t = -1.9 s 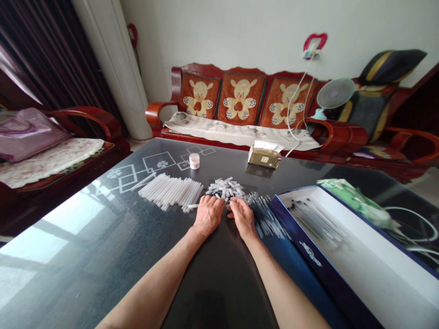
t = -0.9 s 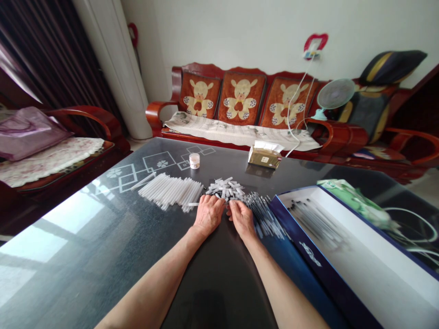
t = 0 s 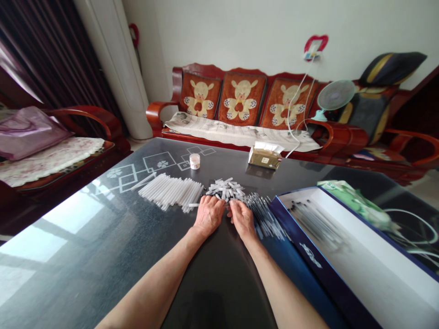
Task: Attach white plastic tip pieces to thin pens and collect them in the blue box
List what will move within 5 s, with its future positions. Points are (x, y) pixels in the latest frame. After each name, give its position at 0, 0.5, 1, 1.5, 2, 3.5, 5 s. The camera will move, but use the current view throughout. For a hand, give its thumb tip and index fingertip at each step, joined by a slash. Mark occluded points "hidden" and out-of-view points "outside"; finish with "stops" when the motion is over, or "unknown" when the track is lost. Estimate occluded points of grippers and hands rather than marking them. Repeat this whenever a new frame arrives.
small white plastic pen tip: (228, 206) (230, 207) (230, 184) hidden hidden hidden hidden
left hand: (225, 206)/(225, 205) (220, 202)/(220, 202) (219, 202)/(222, 198) (220, 203)/(223, 200) (224, 204)/(223, 205) (238, 224)/(244, 214) (223, 202)/(224, 203)
right hand: (232, 201)/(229, 203) (232, 204)/(231, 201) (232, 185)/(231, 184) (224, 203)/(223, 201) (250, 199)/(250, 193) (251, 192)/(254, 194) (238, 199)/(237, 195)

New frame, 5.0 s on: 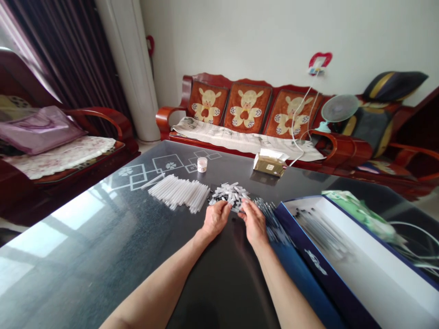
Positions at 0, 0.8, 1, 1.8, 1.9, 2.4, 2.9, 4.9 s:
blue box with white interior: (357, 259) (357, 259) (357, 259) (357, 259) (357, 259) (367, 270) (369, 263) (345, 253)
left hand: (230, 204)/(230, 206) (229, 204)/(230, 203) (228, 203)/(230, 201) (174, 184)/(174, 187) (174, 181)/(173, 184) (217, 201)/(220, 200) (290, 233)/(289, 226) (248, 222)/(250, 222)
right hand: (244, 202)/(243, 199) (250, 197)/(250, 193) (245, 213)/(242, 208) (237, 221)/(231, 219) (243, 221)/(236, 217) (291, 222)/(291, 221) (298, 210)/(299, 210) (302, 217)/(302, 217)

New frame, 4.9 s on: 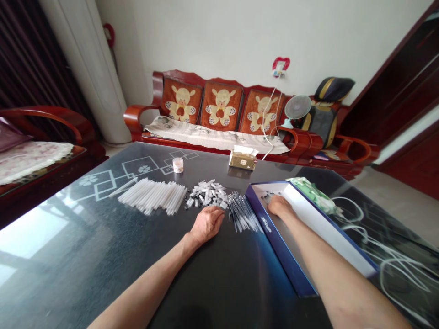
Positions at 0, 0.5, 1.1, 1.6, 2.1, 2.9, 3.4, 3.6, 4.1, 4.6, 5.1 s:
thin translucent white pen: hidden (244, 189) (195, 209) stops
left hand: (223, 215)/(226, 215) (219, 203)/(221, 199) (209, 199)/(210, 198) (211, 206)/(211, 202) (212, 205)/(212, 204) stops
right hand: (270, 204)/(271, 204) (242, 182)/(245, 174) (217, 205)/(215, 199) (215, 203)/(214, 205) stops

